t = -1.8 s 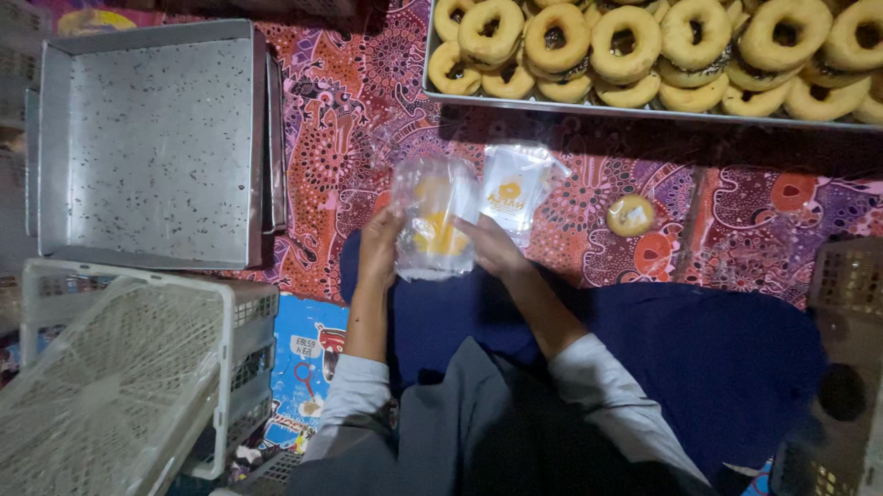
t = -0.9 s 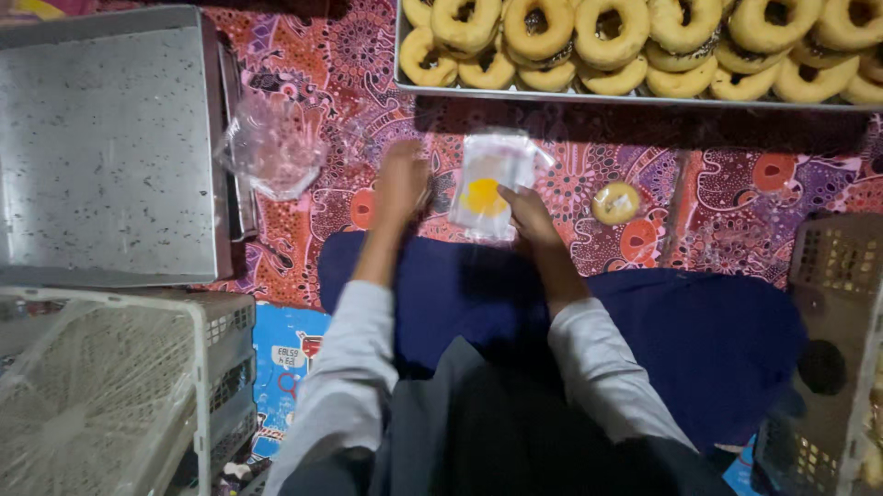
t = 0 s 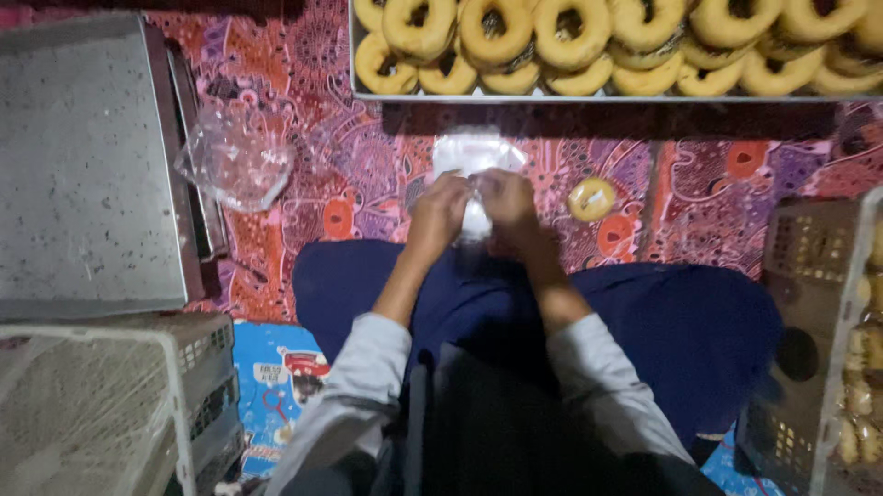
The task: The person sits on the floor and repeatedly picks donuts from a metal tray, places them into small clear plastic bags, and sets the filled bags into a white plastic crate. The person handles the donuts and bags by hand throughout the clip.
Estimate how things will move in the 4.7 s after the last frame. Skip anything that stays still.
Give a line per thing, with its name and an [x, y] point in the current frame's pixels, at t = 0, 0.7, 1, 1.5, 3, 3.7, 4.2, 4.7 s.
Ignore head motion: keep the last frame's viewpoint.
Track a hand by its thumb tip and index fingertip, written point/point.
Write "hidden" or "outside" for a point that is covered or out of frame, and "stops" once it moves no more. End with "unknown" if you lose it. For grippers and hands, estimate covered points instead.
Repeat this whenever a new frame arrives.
chocolate sprinkle donut: [418, 21] [418, 21] [384, 17] [375, 190] [314, 371] [332, 346] [357, 337] [414, 263]
clear bag with yellow logo: [473, 193] [388, 162] [302, 155] [304, 144] [299, 367] [321, 345] [349, 331] [413, 264]
left hand: [466, 194]/[469, 185] [355, 172]/[345, 147] [282, 126]/[291, 121] [271, 136]/[298, 114] [306, 313]/[305, 292] [303, 345]/[284, 330] [318, 311]/[332, 303] [402, 280]/[402, 284]
right hand: [480, 182]/[475, 178] [408, 212]/[406, 186] [370, 60]/outside [387, 210]/[399, 151] [321, 349]/[314, 339] [359, 333]/[349, 305] [374, 288]/[373, 287] [450, 251]/[461, 235]

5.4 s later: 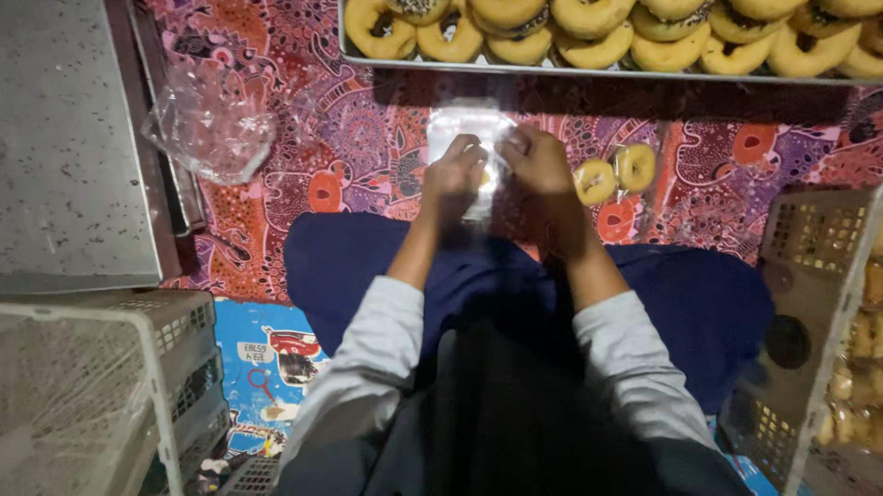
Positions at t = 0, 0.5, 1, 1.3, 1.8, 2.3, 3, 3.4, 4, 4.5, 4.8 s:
chocolate sprinkle donut: [508, 8] [508, 8] [508, 8] [508, 8] [508, 8] [508, 8] [493, 127] [409, 129] [321, 298] [326, 300] [330, 301]
clear bag with yellow logo: [483, 158] [452, 161] [444, 173] [435, 175] [451, 166] [426, 109] [374, 96] [393, 127] [317, 299] stops
left hand: [481, 167]/[479, 158] [450, 175]/[448, 175] [447, 161]/[435, 142] [440, 192]/[430, 164] [438, 163]/[429, 139] [391, 126]/[401, 83] [318, 75]/[342, 60] [383, 145]/[404, 92] [290, 277]/[303, 263] [315, 297]/[327, 284] [311, 286]/[320, 271]
right hand: [504, 151]/[510, 141] [460, 171]/[459, 138] [450, 172]/[438, 151] [449, 170]/[448, 162] [462, 215]/[452, 192] [420, 173]/[403, 124] [489, 173]/[508, 74] [415, 172]/[424, 102] [320, 298]/[332, 294] [323, 260]/[294, 230] [334, 304]/[307, 287]

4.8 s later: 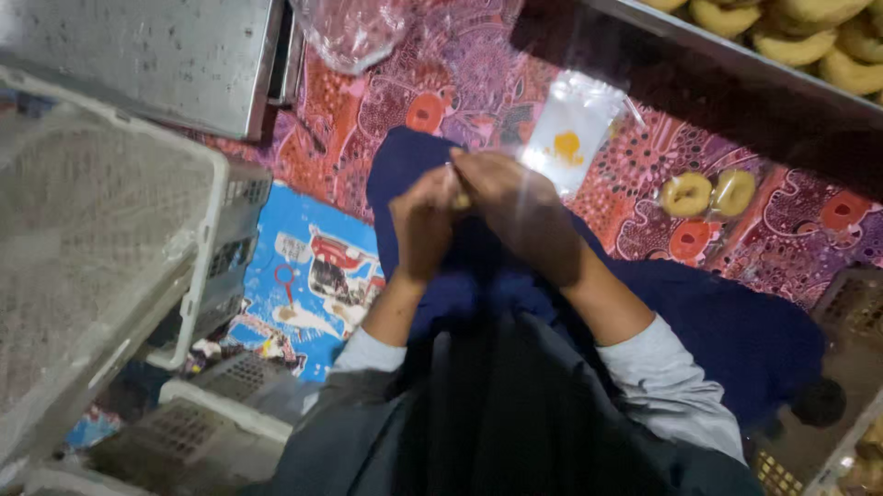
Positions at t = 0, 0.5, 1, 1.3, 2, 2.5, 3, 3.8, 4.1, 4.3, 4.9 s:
bagged donut: [734, 192] [734, 192] [734, 192] [734, 192] [759, 190] [698, 168] [836, 199] outside outside hidden hidden
chocolate sprinkle donut: [686, 194] [686, 194] [686, 194] [686, 194] [695, 184] [680, 168] [805, 214] outside outside hidden hidden
clear bag with yellow logo: [686, 194] [686, 194] [686, 194] [686, 194] [695, 184] [680, 168] [805, 214] outside outside hidden hidden
chocolate sprinkle donut: [461, 201] [457, 197] [453, 194] [454, 190] [757, 187] [710, 161] [866, 183] outside outside hidden hidden
clear bag with yellow logo: [461, 197] [472, 180] [453, 192] [452, 188] [750, 188] [705, 160] [855, 180] outside outside hidden hidden
left hand: [450, 180]/[458, 172] [455, 193]/[447, 179] [416, 174]/[419, 173] [425, 188]/[425, 197] [737, 191]/[729, 171] [699, 159]/[695, 160] [834, 233]/[844, 151] [608, 141]/[613, 96] [594, 133]/[594, 112] [612, 103]/[613, 92] [644, 130]/[662, 117]
right hand: [481, 198]/[473, 168] [481, 223]/[481, 185] [480, 166]/[479, 165] [477, 185]/[485, 192] [778, 181]/[784, 175] [711, 159]/[713, 140] outside/[864, 242] outside outside outside [702, 142]/[753, 102]

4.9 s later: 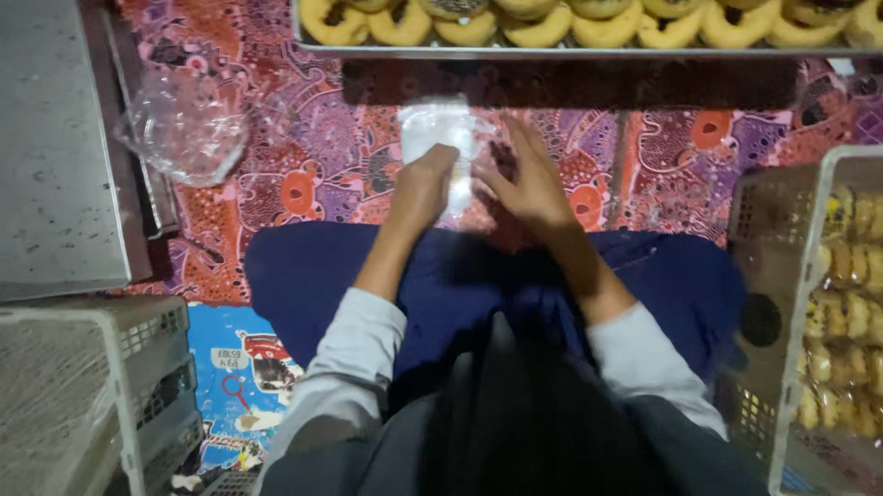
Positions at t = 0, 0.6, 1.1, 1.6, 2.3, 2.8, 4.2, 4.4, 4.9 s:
chocolate sprinkle donut: outside outside outside outside outside outside [293, 120] [291, 155] [283, 302]
clear bag with yellow logo: [444, 168] [410, 141] [404, 168] [406, 167] [420, 160] [384, 123] [274, 110] [271, 150] [288, 285]
left hand: [448, 164]/[456, 149] [419, 158]/[416, 146] [392, 142]/[385, 139] [403, 148]/[394, 147] [410, 154]/[407, 152] [411, 172]/[367, 143] [245, 124]/[286, 61] [355, 219]/[275, 167] [263, 273]/[274, 263]
right hand: [482, 167]/[506, 120] [427, 162]/[418, 127] [431, 142]/[459, 81] [452, 116]/[462, 77] [460, 140]/[451, 107] [410, 158]/[412, 118] [313, 157]/[308, 86] [327, 181]/[326, 114] [295, 285]/[306, 280]

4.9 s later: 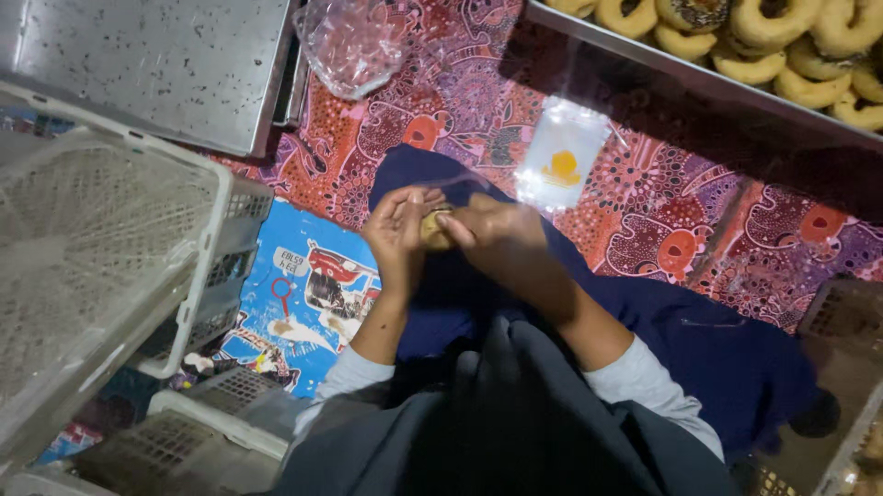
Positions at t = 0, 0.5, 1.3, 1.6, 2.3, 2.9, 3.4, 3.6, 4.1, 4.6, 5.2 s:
chocolate sprinkle donut: [437, 227] [444, 219] [442, 184] [457, 200] hidden hidden [626, 212] stops
clear bag with yellow logo: [441, 214] [445, 214] [440, 184] [453, 203] hidden hidden [626, 212] stops
chocolate sprinkle donut: [775, 17] hidden hidden hidden hidden hidden outside [772, 38] [592, 86] [488, 173] [459, 213]
clear bag with yellow logo: hidden hidden hidden hidden [588, 148] [654, 88] [578, 75] [571, 77] [601, 75] [501, 174] [447, 207]
left hand: [416, 196]/[425, 191] [412, 201]/[419, 190] [406, 196]/[409, 205] [430, 222]/[431, 227] [581, 148]/[587, 141] [629, 142]/[636, 110] [537, 44]/[560, 49] [518, 56]/[559, 46] [549, 68]/[616, 44] [491, 188]/[500, 176] [448, 201]/[453, 193]
right hand: [451, 216]/[461, 215] [507, 161]/[512, 154] [482, 170]/[485, 181] [485, 195]/[490, 199] [614, 142]/[640, 133] [636, 135]/[668, 92] [745, 5]/outside [747, 72]/[843, 17] [593, 139]/[638, 82] [512, 196]/[514, 171] [455, 186]/[450, 157]

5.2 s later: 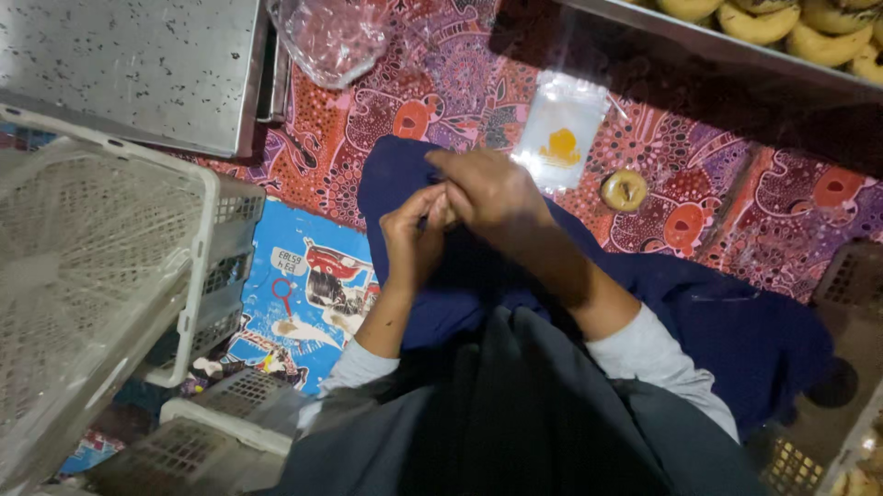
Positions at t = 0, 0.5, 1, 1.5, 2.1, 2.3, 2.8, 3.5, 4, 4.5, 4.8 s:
chocolate sprinkle donut: [451, 205] [436, 233] [430, 197] [644, 187] stops
clear bag with yellow logo: [441, 200] [436, 223] [428, 192] [642, 186] stops
chocolate sprinkle donut: outside outside outside outside outside outside outside [610, 32] [539, 98] [445, 203] [483, 185]
clear bag with yellow logo: hidden hidden hidden hidden [589, 121] [610, 111] [560, 58] [548, 43] [507, 116] [444, 195] [480, 185]
left hand: [443, 192]/[448, 183] [392, 183]/[399, 169] [408, 185]/[410, 201] [586, 122]/[587, 93] [593, 109]/[588, 70] [589, 102]/[594, 78] [538, 23]/[534, 15] [481, 26]/outside [524, 170]/[524, 140] [422, 176]/[432, 171] [451, 189]/[457, 183]
right hand: [448, 178]/[441, 148] [459, 199]/[444, 195] [459, 186]/[469, 192] [674, 171]/[689, 163] [613, 109]/[608, 100] [631, 131]/[634, 112] [616, 67]/[633, 68] [561, 99]/[607, 41] [528, 145]/[529, 99] [446, 200]/[447, 186] [494, 138]/[489, 107]

